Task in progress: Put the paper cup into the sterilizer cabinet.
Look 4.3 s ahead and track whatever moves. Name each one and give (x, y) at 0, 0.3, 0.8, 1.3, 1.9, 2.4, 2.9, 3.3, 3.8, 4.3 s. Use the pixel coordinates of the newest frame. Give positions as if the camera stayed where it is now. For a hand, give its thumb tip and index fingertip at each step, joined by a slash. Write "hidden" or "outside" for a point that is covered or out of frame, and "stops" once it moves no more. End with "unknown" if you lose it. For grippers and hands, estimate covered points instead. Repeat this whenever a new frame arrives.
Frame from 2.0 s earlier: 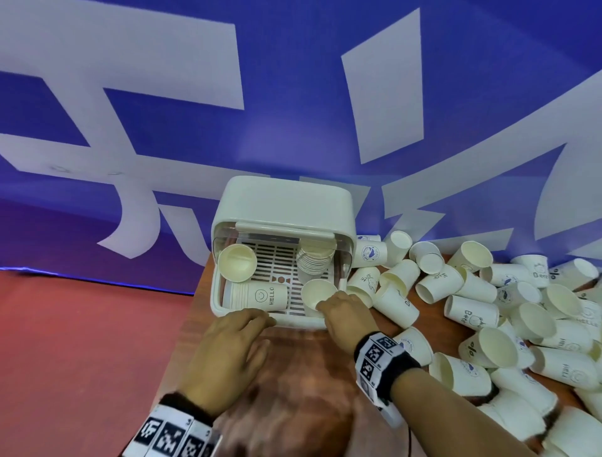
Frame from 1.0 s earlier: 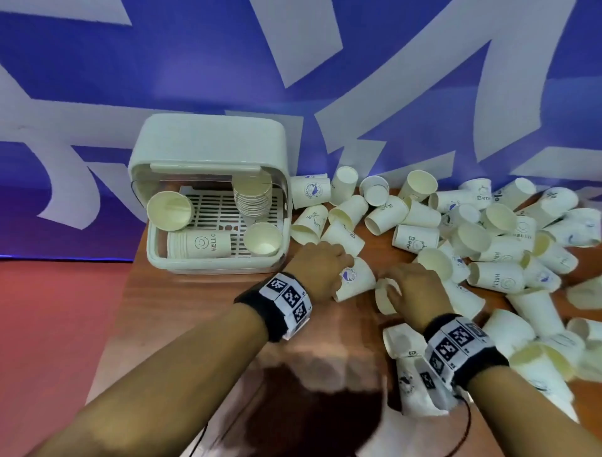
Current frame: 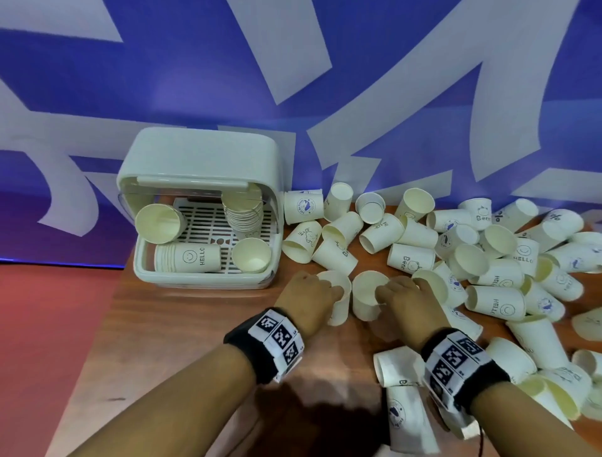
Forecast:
white paper cup with blue logo: (336, 295) (288, 282) (224, 229) (250, 237) (247, 255) (247, 255) hidden hidden hidden hidden
white paper cup: (369, 294) (351, 276) (337, 266) (340, 265) (296, 246) (255, 239) (248, 252) stops
white paper cup with percent sign: (431, 285) (431, 285) (431, 285) (431, 285) (431, 285) (431, 285) (431, 285) (431, 285) (423, 288) (415, 290)
left hand: (328, 299)/(333, 293) (278, 297)/(280, 292) (221, 268)/(219, 265) (235, 277)/(232, 271) (220, 266)/(222, 265) (153, 263)/(163, 263) (170, 260)/(179, 262) (237, 277)/(242, 279) (317, 267)/(320, 268) (336, 251)/(331, 232)
right hand: (398, 344)/(389, 320) (383, 317)/(366, 296) (350, 284)/(348, 279) (350, 284)/(349, 277) (303, 274)/(300, 264) (262, 279)/(256, 268) (263, 261)/(257, 250) (313, 287)/(311, 282) (393, 280)/(392, 283) (434, 273)/(430, 272)

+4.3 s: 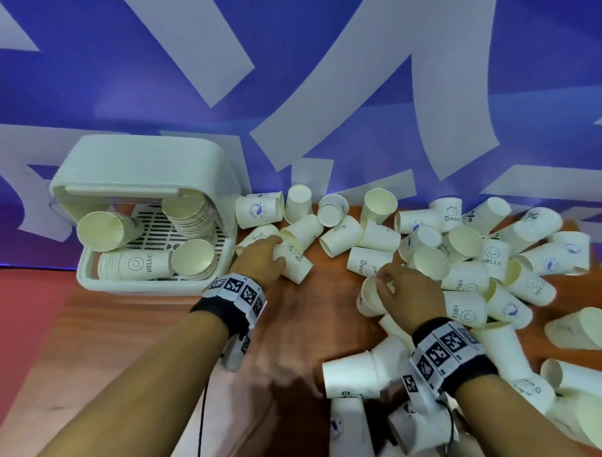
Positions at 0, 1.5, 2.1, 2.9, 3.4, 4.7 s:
white paper cup with bear print: (293, 264) (201, 284) (153, 238) (159, 263) (159, 263) hidden
white paper cup with percent sign: (373, 296) (314, 267) (255, 258) (235, 244) (192, 241) (191, 255)
left hand: (281, 257)/(280, 237) (186, 288)/(191, 279) (148, 261)/(154, 253) (154, 256)/(165, 253) (92, 248)/(105, 248) (259, 273)/(258, 248)
right hand: (379, 280)/(378, 278) (316, 291)/(323, 292) (247, 288)/(247, 290) (225, 275)/(224, 274) (188, 278)/(183, 273) (309, 269)/(309, 268)

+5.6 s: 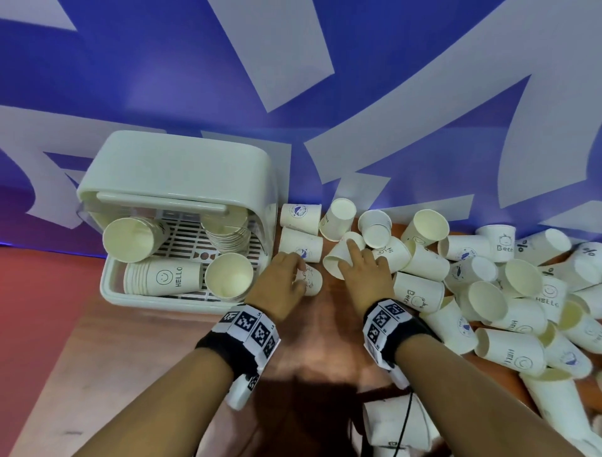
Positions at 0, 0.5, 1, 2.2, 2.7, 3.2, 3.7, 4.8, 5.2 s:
white paper cup with line drawing: (309, 280) (313, 278) (305, 314) (216, 263) (222, 280) (222, 280) hidden hidden hidden
white paper cup with blue logo: (342, 254) (341, 264) (352, 280) (328, 291) (295, 285) (235, 253) (227, 271) stops
white paper cup with blue logo: (301, 245) (301, 245) (301, 245) (301, 245) (301, 245) (301, 245) (301, 245) (310, 318) (308, 336)
left hand: (302, 281)/(304, 267) (302, 281)/(308, 270) (290, 307)/(306, 283) (210, 285)/(224, 276) (197, 280)/(211, 277) (117, 283)/(129, 281) (110, 286)/(123, 284) (300, 341)/(304, 319) (307, 319)/(309, 310)
right hand: (357, 274)/(343, 257) (376, 300)/(366, 284) (361, 297)/(362, 290) (329, 321)/(324, 310) (292, 317)/(286, 302) (231, 294)/(222, 288) (232, 293)/(222, 278) (379, 328)/(382, 327) (378, 299)/(375, 292)

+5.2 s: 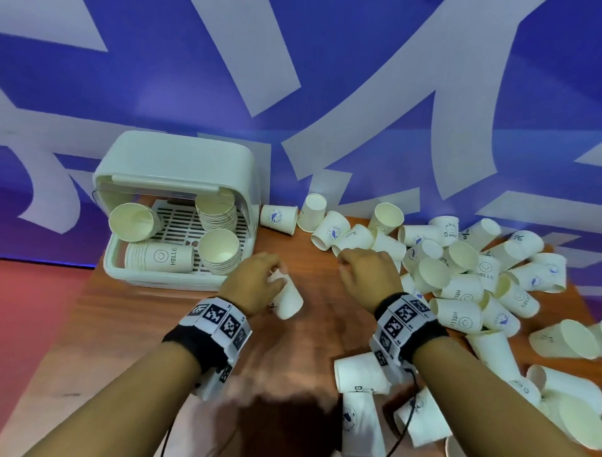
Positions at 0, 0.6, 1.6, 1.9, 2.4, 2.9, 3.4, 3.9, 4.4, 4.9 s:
white paper cup with blue logo: (285, 295) (314, 241) (272, 254) (239, 249) (188, 222) (212, 232) (207, 248) (207, 248) hidden hidden
white paper cup with black print: (354, 239) (351, 241) (330, 253) (315, 257) (288, 255) (290, 255) (257, 234) (220, 231) (218, 243) (213, 242)
left hand: (284, 279)/(286, 272) (313, 235)/(322, 221) (272, 258)/(282, 239) (241, 258)/(246, 249) (193, 237)/(198, 232) (203, 249)/(214, 250) (193, 248)/(203, 240) (136, 239)/(148, 233) (151, 241)/(164, 235) (269, 234)/(279, 230)
right hand: (341, 262)/(340, 259) (358, 242)/(368, 222) (335, 254)/(336, 248) (312, 257)/(306, 246) (288, 260)/(289, 252) (289, 260)/(290, 253) (254, 246)/(254, 240) (218, 262)/(214, 254) (224, 257)/(218, 247) (310, 271)/(308, 268)

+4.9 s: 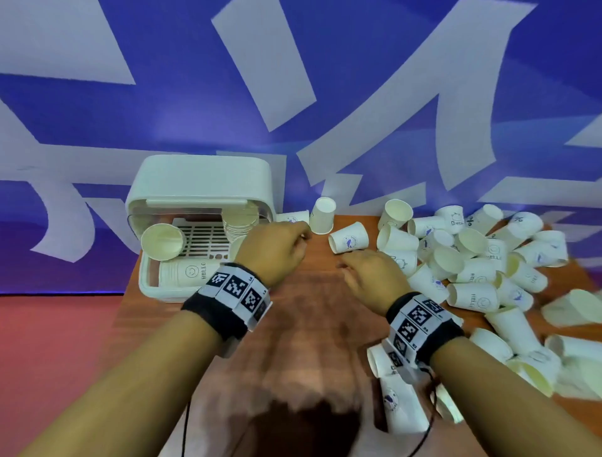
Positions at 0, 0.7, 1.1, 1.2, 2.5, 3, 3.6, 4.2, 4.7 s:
white paper cup with blue logo: (348, 237) (365, 237) (364, 239) (362, 240) (325, 255) (246, 243) (244, 235) (241, 258) (241, 258)
white paper cup with bear print: (403, 261) (385, 264) (385, 270) (385, 271) (363, 268) (326, 271) (331, 269) (306, 247) (260, 237)
left hand: (305, 239)/(311, 234) (363, 235)/(369, 225) (364, 243)/(374, 228) (362, 243)/(370, 229) (330, 254)/(324, 250) (250, 250)/(247, 247) (254, 249)/(243, 253) (226, 264)/(230, 257) (176, 260)/(182, 255)
right hand: (344, 269)/(339, 267) (411, 259)/(409, 254) (410, 254)/(416, 247) (409, 255)/(415, 246) (381, 264)/(377, 259) (327, 267)/(324, 260) (326, 267)/(324, 261) (299, 260)/(297, 256) (250, 251)/(248, 249)

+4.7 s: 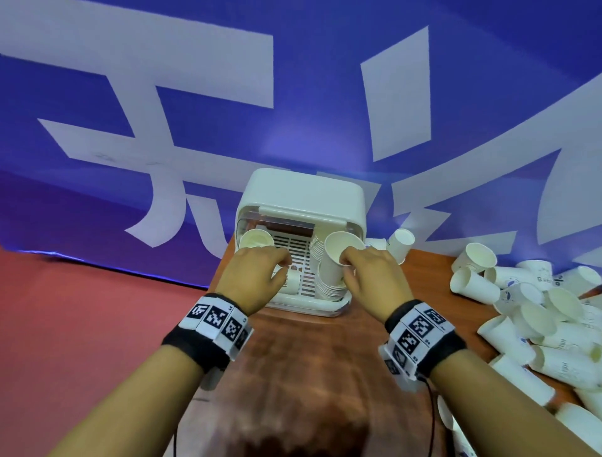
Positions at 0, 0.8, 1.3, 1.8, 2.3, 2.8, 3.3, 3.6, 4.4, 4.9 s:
stack of nested paper cups: (322, 239) (322, 239) (330, 241) (318, 243) (305, 245) (304, 240) (309, 239) (309, 239) hidden hidden
stack of nested paper cups: hidden (332, 284) (335, 272) (333, 275) (334, 250) (335, 249) (340, 244) stops
left hand: (287, 266)/(290, 262) (297, 264)/(302, 256) (316, 258)/(322, 232) (311, 252)/(308, 244) (303, 240)/(299, 231) (301, 240)/(299, 247) (308, 261)/(307, 242) (344, 276)/(343, 265) (386, 263)/(393, 246) (391, 257)/(391, 252)
right hand: (351, 271)/(349, 268) (345, 279)/(345, 268) (340, 309)/(342, 288) (341, 318)/(341, 301) (335, 286)/(334, 268) (347, 264)/(334, 234) (347, 284)/(339, 268) (378, 288)/(371, 276) (426, 270)/(422, 255) (410, 261)/(416, 237)

